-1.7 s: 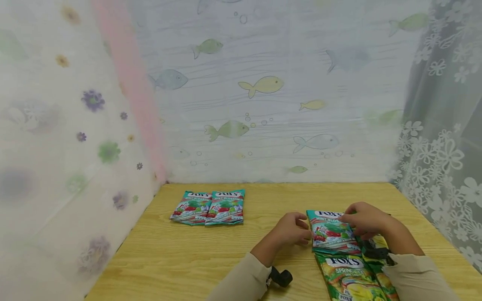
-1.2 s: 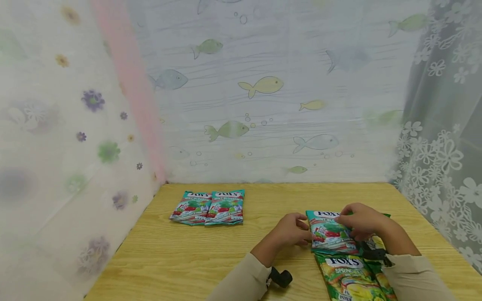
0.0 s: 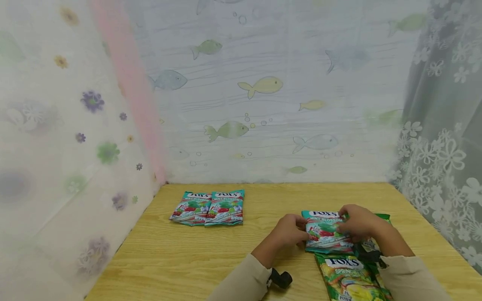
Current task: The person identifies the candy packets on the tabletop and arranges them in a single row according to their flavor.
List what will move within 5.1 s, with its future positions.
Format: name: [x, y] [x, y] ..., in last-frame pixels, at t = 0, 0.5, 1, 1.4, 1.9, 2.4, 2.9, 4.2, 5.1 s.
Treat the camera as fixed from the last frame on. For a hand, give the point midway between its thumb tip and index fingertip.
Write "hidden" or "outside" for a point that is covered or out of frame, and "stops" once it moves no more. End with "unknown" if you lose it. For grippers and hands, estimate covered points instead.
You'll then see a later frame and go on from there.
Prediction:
teal Fox's Mint Blossom candy packet: [328, 232] [326, 229] [322, 225] [317, 221] [307, 216] [297, 212] [289, 208] [270, 198] [261, 201]
left hand: [310, 229] [308, 225] [303, 223] [300, 219] [290, 214] [281, 210] [273, 207] [255, 196] [247, 199]
right hand: [334, 221] [334, 218] [331, 216] [327, 213] [317, 209] [306, 205] [298, 202] [282, 191] [275, 197]

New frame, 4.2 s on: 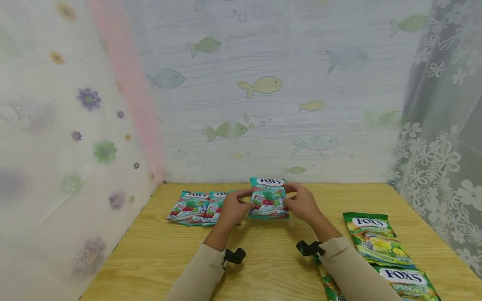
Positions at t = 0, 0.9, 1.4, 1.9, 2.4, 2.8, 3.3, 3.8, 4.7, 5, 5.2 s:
teal Fox's Mint Blossom candy packet: [269, 198] [260, 201] [259, 205] [259, 207] [257, 208] stops
left hand: [253, 196] [245, 199] [244, 203] [244, 207] [242, 207] [240, 208] stops
right hand: [281, 191] [273, 198] [272, 203] [272, 203] [269, 205] [268, 207] stops

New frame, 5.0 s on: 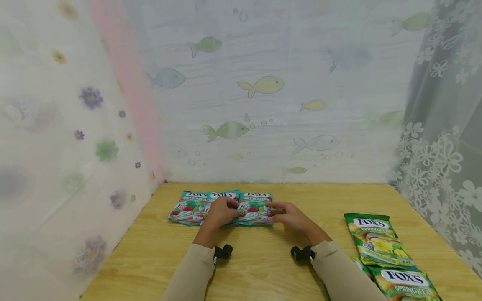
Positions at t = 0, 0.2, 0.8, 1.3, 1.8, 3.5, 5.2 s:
left hand: [238, 209] [238, 209] [244, 205] [266, 206] [293, 208] [350, 236] [361, 234]
right hand: [266, 210] [267, 210] [267, 203] [276, 196] [306, 195] unknown

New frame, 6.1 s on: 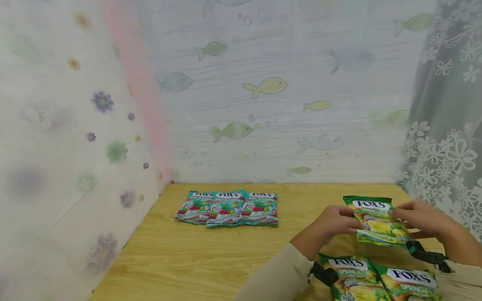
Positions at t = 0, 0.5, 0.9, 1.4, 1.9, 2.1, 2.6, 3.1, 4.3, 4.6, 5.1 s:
green Fox's Spring Tea candy packet: [377, 220] [368, 210] [358, 205] [343, 198] [329, 195] [324, 195] [313, 197] [304, 200] [298, 207] stops
left hand: [357, 219] [346, 208] [334, 202] [321, 196] [308, 192] [304, 192] [294, 193] [287, 196] [282, 203] stops
right hand: [390, 210] [383, 198] [373, 196] [357, 191] [342, 189] [337, 189] [326, 190] [318, 196] [311, 204] stops

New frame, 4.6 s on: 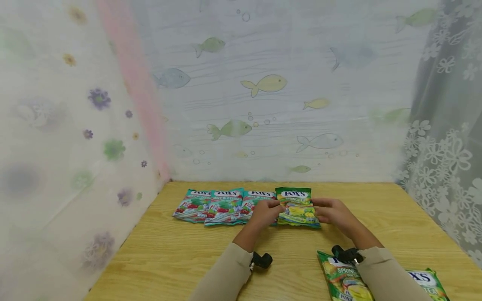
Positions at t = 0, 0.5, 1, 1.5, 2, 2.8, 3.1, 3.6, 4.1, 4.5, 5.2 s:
left hand: [281, 204] [281, 204] [281, 204] [281, 206] [281, 207] [280, 206] [283, 207] [295, 222] [310, 251] [319, 267] [323, 274]
right hand: [310, 204] [312, 205] [313, 204] [312, 206] [310, 208] [307, 209] [308, 206] [328, 218] [357, 244] [367, 269] [359, 274]

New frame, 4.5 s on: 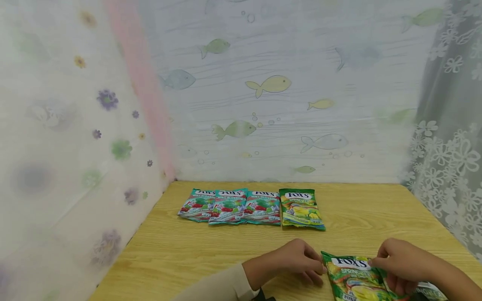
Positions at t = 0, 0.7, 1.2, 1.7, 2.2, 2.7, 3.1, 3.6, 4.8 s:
green Fox's Spring Tea candy packet: [359, 283] [356, 282] [349, 278] [345, 275] [345, 275] [348, 273] [350, 266] [351, 253] [346, 209]
left hand: [323, 267] [327, 274] [322, 268] [320, 268] [320, 267] [321, 265] [322, 259] [323, 244] [323, 206]
right hand: [371, 270] [364, 275] [355, 269] [357, 268] [357, 270] [358, 264] [360, 255] [361, 241] [359, 202]

